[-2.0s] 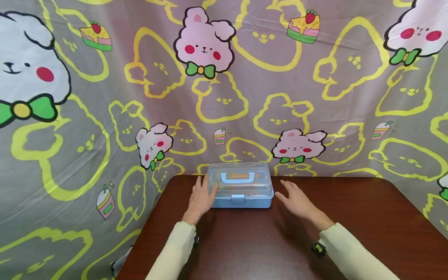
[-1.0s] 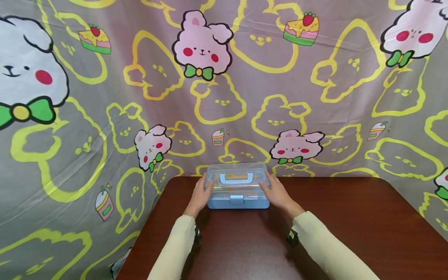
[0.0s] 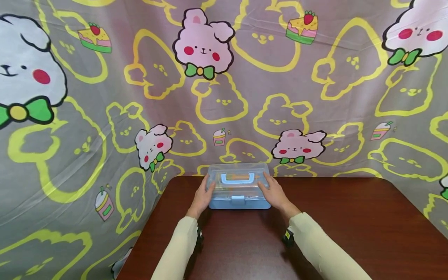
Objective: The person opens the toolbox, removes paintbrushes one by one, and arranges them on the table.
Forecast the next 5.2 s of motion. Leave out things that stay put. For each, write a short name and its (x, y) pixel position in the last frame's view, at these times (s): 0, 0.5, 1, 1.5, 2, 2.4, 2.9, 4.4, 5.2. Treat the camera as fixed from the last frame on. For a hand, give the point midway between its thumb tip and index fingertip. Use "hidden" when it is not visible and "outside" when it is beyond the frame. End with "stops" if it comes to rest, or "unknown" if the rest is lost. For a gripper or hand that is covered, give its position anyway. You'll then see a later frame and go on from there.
blue plastic toolbox with clear lid: (239, 188) (239, 188) (239, 190) (240, 192) (242, 194) (243, 197) (245, 200) (253, 207) (258, 210)

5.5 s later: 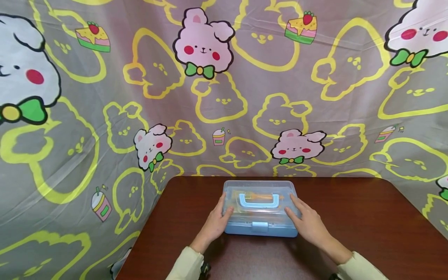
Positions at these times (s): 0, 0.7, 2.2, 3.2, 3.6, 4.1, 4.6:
right hand: (288, 201) (291, 202) (278, 231) (269, 234) (270, 233) stops

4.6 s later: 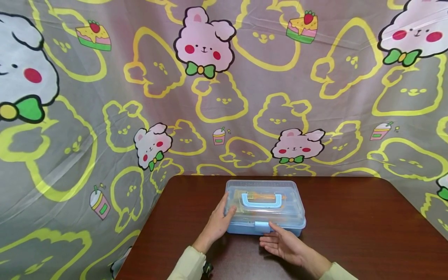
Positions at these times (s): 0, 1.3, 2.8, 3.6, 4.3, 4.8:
right hand: (267, 231) (268, 234) (269, 239) stops

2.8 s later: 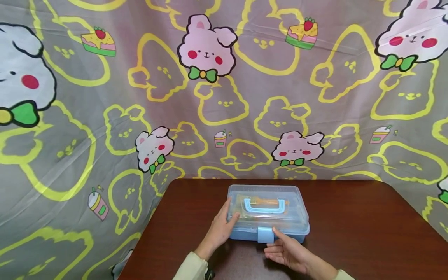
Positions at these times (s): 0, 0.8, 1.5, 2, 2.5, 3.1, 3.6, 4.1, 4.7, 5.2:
right hand: (271, 239) (271, 238) (270, 239) (270, 241) (274, 243) (285, 231) (298, 219) (300, 216) stops

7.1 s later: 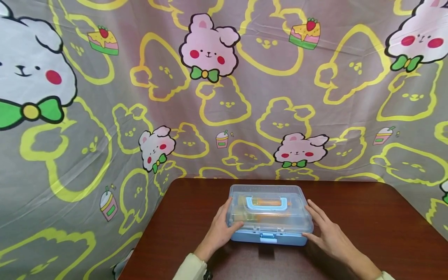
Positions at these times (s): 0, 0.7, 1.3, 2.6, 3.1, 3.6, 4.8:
left hand: (237, 209) (233, 212) (237, 216) (238, 217) stops
right hand: (304, 221) (304, 211) (305, 203) (303, 188) (304, 183) (305, 180) (306, 171)

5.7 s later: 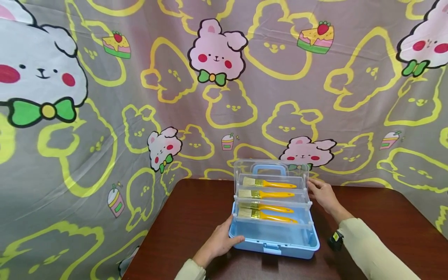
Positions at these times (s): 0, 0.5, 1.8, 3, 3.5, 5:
right hand: (307, 180) (305, 180) (303, 193) (303, 196) (309, 195) (284, 201)

